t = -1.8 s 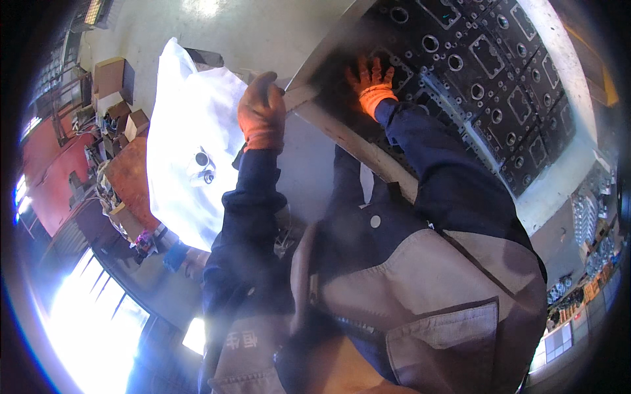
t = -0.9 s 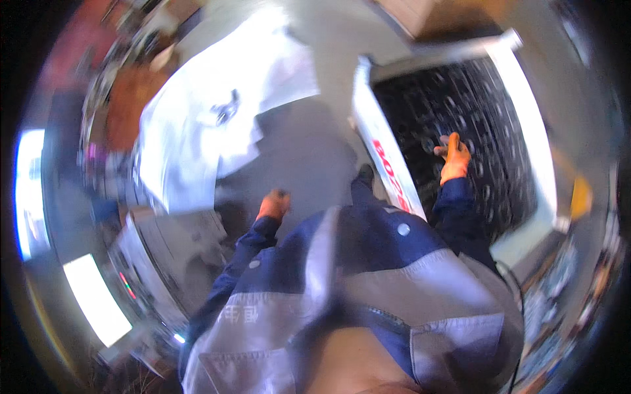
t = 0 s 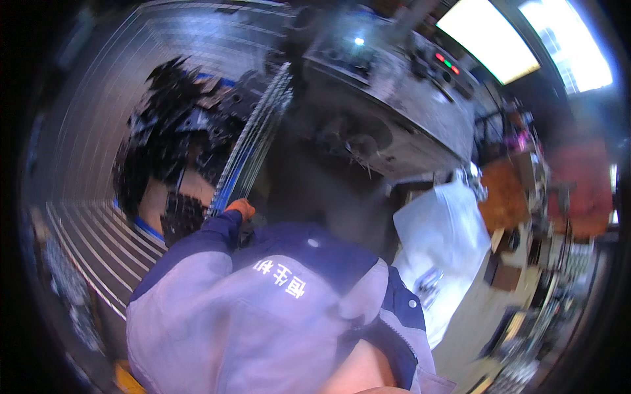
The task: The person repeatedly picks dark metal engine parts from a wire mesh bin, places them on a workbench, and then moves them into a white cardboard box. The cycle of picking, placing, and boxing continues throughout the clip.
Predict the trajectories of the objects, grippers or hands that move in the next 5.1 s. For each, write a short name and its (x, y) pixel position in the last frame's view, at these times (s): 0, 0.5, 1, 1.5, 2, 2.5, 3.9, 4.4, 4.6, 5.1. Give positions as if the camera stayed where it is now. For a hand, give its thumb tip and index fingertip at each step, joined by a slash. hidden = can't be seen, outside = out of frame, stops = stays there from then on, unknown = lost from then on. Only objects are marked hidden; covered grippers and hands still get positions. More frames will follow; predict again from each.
left hand: (248, 216)/(247, 211) (259, 204)/(251, 205) (255, 238)/(251, 242) (240, 221)/(237, 224) (240, 228)/(240, 232) (237, 228)/(234, 230) (243, 232)/(242, 234) (236, 222)/(232, 228) (234, 216)/(230, 221) (235, 216)/(231, 219)
right hand: (372, 261)/(372, 262) (380, 165)/(381, 166) (344, 141)/(346, 142) (338, 139)/(340, 139) (336, 143)/(340, 143) (330, 145)/(334, 144) (336, 88)/(334, 94) (396, 34)/(411, 18) (395, 34)/(411, 20) (403, 39)/(411, 26)

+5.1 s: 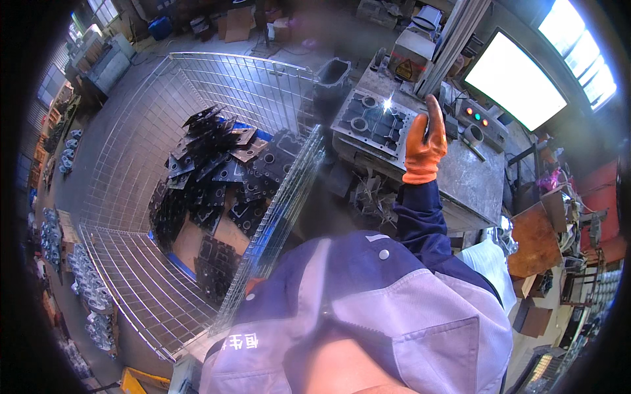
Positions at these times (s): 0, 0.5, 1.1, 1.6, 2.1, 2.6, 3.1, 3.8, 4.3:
dark metal engine cover plate: (373, 122) (373, 122) (373, 122) (373, 122) (373, 122) (373, 122) (373, 122) (380, 120) (458, 176)
left hand: (265, 271)/(262, 273) (269, 273)/(266, 274) (280, 273)/(277, 273) (284, 264)/(281, 266) (284, 226)/(282, 229) (278, 219)/(274, 222) (283, 192)/(282, 191) (345, 122)/(340, 125) (446, 180)/(439, 179)
right hand: (423, 117)/(431, 100) (429, 119)/(444, 101) (427, 117)/(440, 98) (411, 109)/(418, 87) (392, 72)/(396, 50) (382, 69)/(391, 47) (415, 103)/(416, 86) (406, 145)/(410, 150) (481, 223)/(483, 212)

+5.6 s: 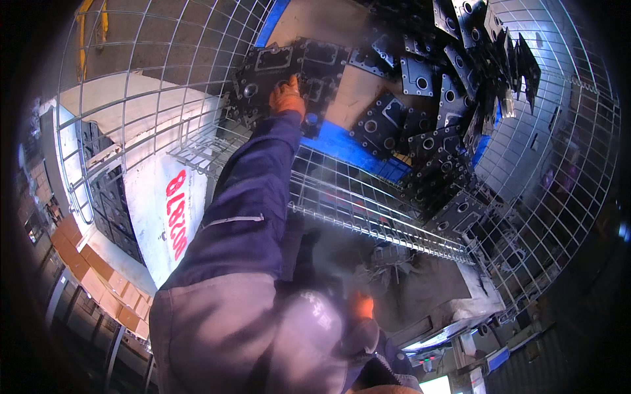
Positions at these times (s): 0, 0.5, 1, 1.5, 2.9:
dark metal engine cover plate: (291, 79) (305, 110) (398, 300) (396, 338) (441, 323)
left hand: (296, 101)/(291, 74) (268, 143)/(295, 118) (354, 322)/(367, 335) (451, 304)/(472, 314) (460, 310)/(468, 301)
right hand: (349, 298)/(354, 296) (402, 203)/(369, 188) (400, 340)/(401, 313) (377, 361)/(387, 351) (418, 347)/(415, 339)

